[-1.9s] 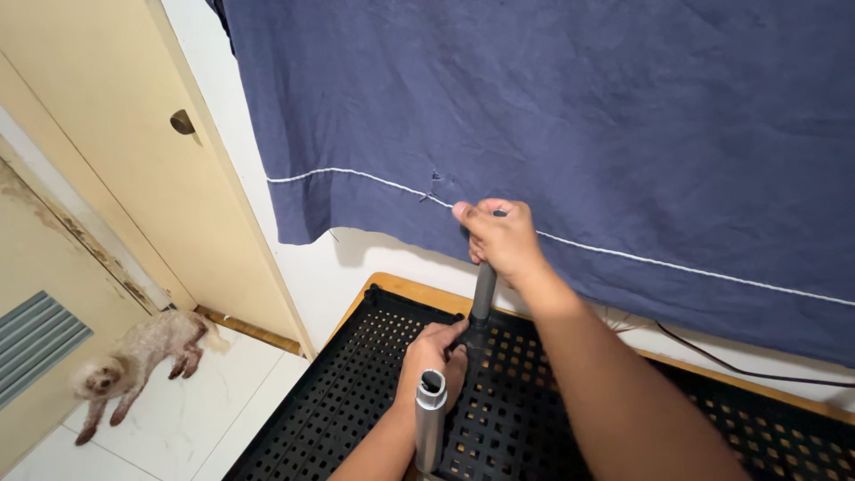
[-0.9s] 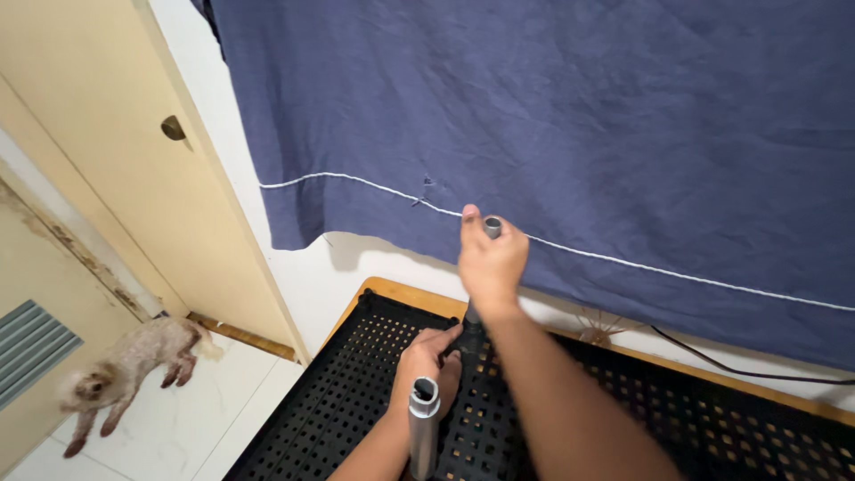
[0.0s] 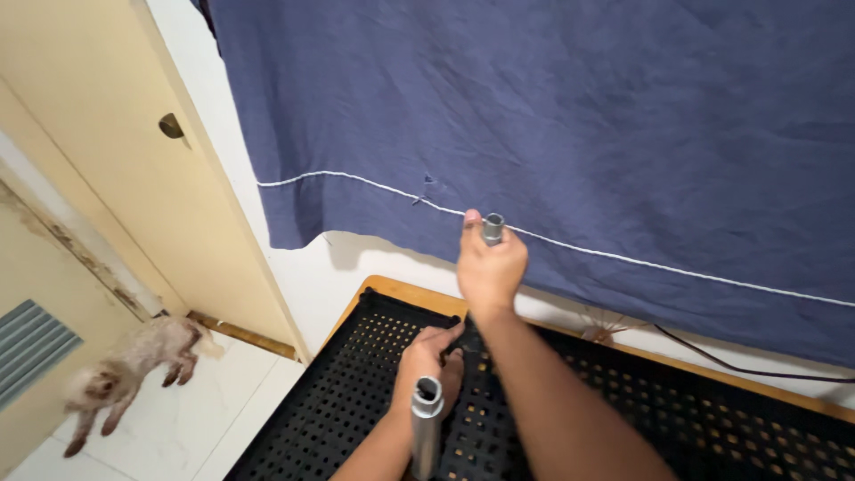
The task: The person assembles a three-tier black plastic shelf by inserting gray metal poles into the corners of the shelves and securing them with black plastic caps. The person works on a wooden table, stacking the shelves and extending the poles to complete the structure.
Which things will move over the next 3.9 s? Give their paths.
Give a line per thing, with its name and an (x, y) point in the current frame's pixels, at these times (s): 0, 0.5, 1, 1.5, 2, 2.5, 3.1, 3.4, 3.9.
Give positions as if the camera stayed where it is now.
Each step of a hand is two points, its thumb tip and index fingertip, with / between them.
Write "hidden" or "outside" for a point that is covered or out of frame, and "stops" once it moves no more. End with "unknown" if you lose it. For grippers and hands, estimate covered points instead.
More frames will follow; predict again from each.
left hand: (456, 355)/(464, 325) (460, 352)/(463, 326) (424, 346)/(441, 340) (424, 397)/(406, 364) (440, 391)/(414, 363) (444, 395)/(418, 366) (294, 474)/(261, 411) outside outside
right hand: (471, 215)/(474, 248) (462, 281)/(490, 260) (822, 402)/(823, 355) outside outside outside outside outside outside

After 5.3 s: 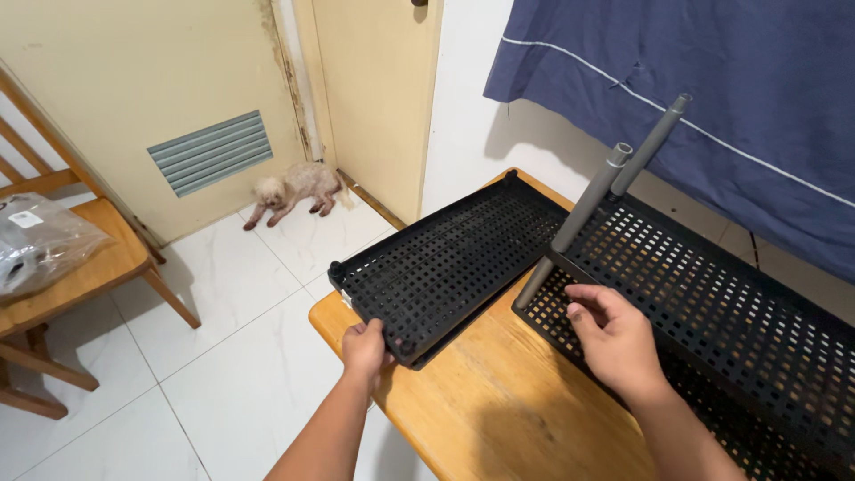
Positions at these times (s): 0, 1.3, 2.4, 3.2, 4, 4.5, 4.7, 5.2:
black perforated plastic shelf tray: (452, 263) (396, 161) outside outside outside outside outside outside
left hand: (379, 318)/(385, 325) (113, 230)/(143, 229) (661, 125)/(668, 152) (742, 153)/(742, 172) (830, 115)/(827, 128) (820, 106)/(800, 132) (724, 16)/(724, 45) outside
right hand: (573, 307)/(570, 292) (719, 91)/(679, 117) outside outside unknown

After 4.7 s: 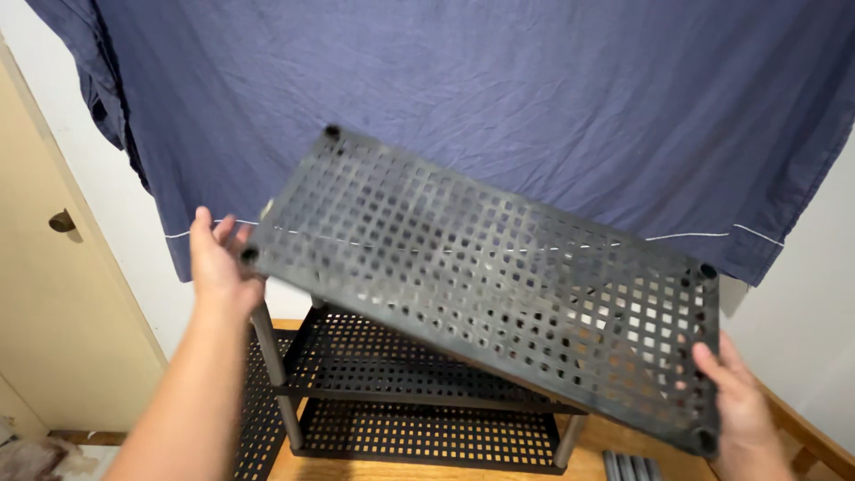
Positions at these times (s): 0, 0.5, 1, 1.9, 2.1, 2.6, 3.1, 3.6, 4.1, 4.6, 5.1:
black perforated plastic shelf tray: (494, 278) (425, 253) (435, 289) (345, 252) (376, 253) (424, 243) (440, 241) (439, 252) (443, 263) (445, 265) (438, 260)
left hand: (199, 208)/(236, 212) (354, 231)/(353, 214) (355, 291)/(366, 261) (35, 208)/(151, 234) (170, 253)/(190, 260) (232, 237)/(244, 239) (249, 207)/(264, 220) (258, 236)/(267, 243) (262, 248)/(273, 256) (271, 252)/(283, 262) (282, 171)/(271, 156)
right hand: (696, 352)/(690, 325) (594, 397)/(594, 369) (498, 381)/(496, 348) (456, 292)/(435, 279) (463, 300)/(438, 286) (655, 233)/(646, 249) (640, 263)/(628, 271) (626, 273)/(614, 279) (635, 278)/(628, 288) (647, 268)/(625, 282) (655, 276)/(624, 275)

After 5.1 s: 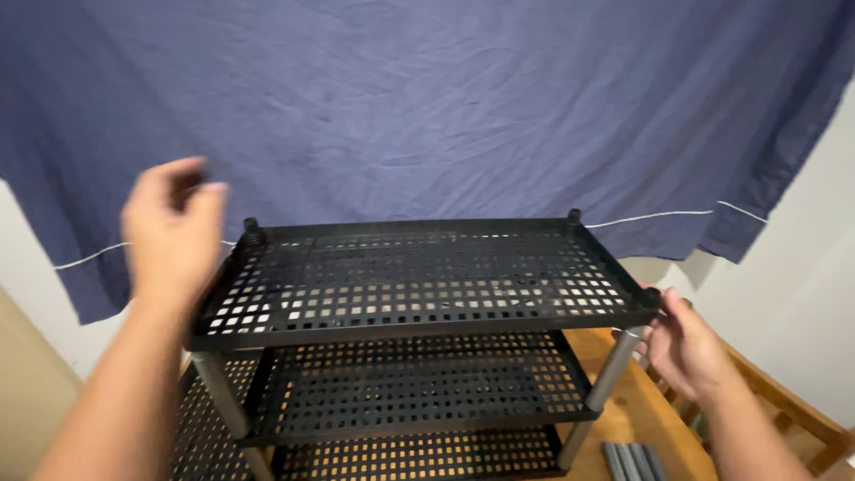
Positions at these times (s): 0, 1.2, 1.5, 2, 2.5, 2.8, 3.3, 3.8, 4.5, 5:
black perforated plastic shelf tray: (421, 278) (399, 288) (397, 288) (399, 289) (401, 285) (399, 287) (399, 284) (397, 287) (435, 288) (469, 273)
left hand: (216, 187)/(199, 166) (627, 320)/(631, 300) (625, 321)/(631, 300) (627, 322)/(630, 304) (631, 315)/(633, 300) (634, 337)/(629, 301) (629, 335)/(630, 302) (605, 324)/(607, 301) (634, 309)/(607, 278) (620, 284)/(565, 252)
right hand: (672, 289)/(634, 286) (659, 293)/(633, 303) (657, 294)/(632, 301) (676, 309)/(637, 307) (663, 295)/(629, 301) (659, 328)/(629, 314) (658, 326)/(629, 318) (650, 295)/(624, 309) (668, 275)/(625, 294) (639, 252)/(605, 269)

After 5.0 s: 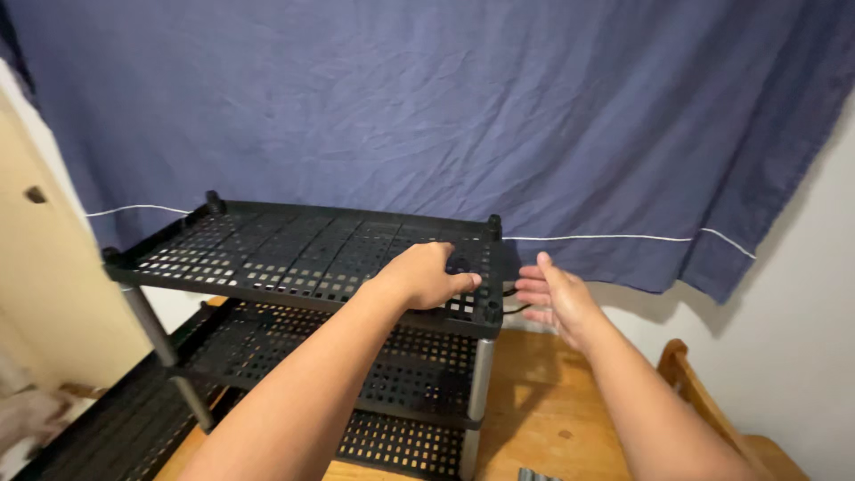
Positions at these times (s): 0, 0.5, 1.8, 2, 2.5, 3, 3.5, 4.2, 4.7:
black perforated plastic shelf tray: (321, 254) (313, 265) (313, 274) (313, 275) (318, 275) (309, 276) (310, 274) (337, 272) (337, 272)
left hand: (476, 281)/(445, 247) (493, 277)/(459, 258) (484, 285)/(485, 250) (484, 286)/(486, 252) (481, 288)/(481, 251) (482, 288)/(483, 254) (498, 285)/(484, 256) (145, 294)/(149, 297) (17, 353)/(7, 344)
right hand: (543, 256)/(522, 273) (521, 243)/(505, 248) (476, 247)/(474, 242) (475, 250)/(469, 243) (485, 227)/(465, 240) (467, 224)/(448, 249) (471, 222)/(452, 249) (393, 188)/(396, 197) (190, 242)/(198, 235)

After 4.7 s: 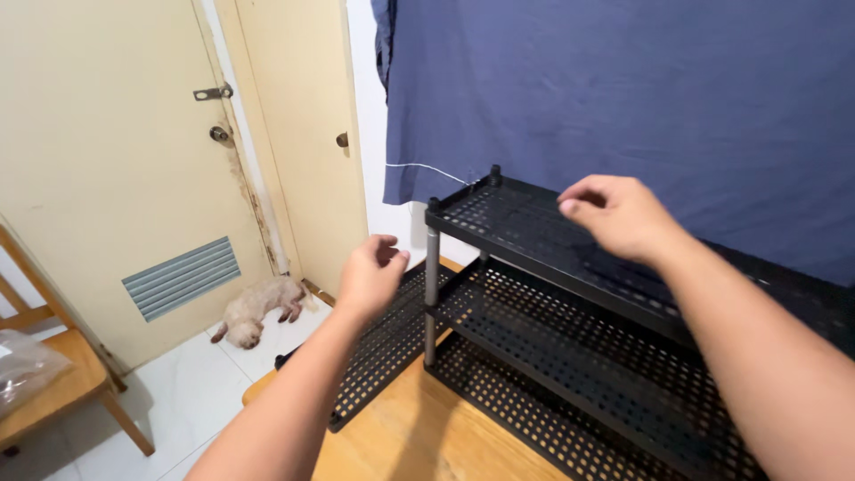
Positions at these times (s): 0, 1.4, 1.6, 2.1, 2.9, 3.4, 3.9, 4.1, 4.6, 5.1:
gray metal pole: (484, 257) (484, 257) (484, 257) (484, 257) (484, 257) (484, 257) (484, 257) (484, 257) (505, 225) (507, 231)
black perforated plastic shelf tray: (628, 267) (606, 258) (601, 255) (590, 254) (575, 235) (575, 235) (575, 235) (575, 235) (576, 237) (583, 242)
left hand: (406, 251)/(394, 240) (438, 228)/(438, 214) (439, 229)/(438, 216) (440, 233)/(439, 218) (403, 179)/(416, 186) (421, 171)/(433, 179) (472, 187)/(481, 190) (486, 199)/(496, 189) (495, 184)/(507, 176) (496, 193)/(507, 184)
right hand: (566, 205)/(565, 199) (437, 207)/(446, 196) (437, 209)/(444, 199) (438, 212)/(446, 202) (495, 163)/(504, 163) (500, 165)/(512, 167) (498, 162)/(510, 162) (502, 162)/(515, 159) (504, 166)/(512, 165) (508, 172)/(514, 172)

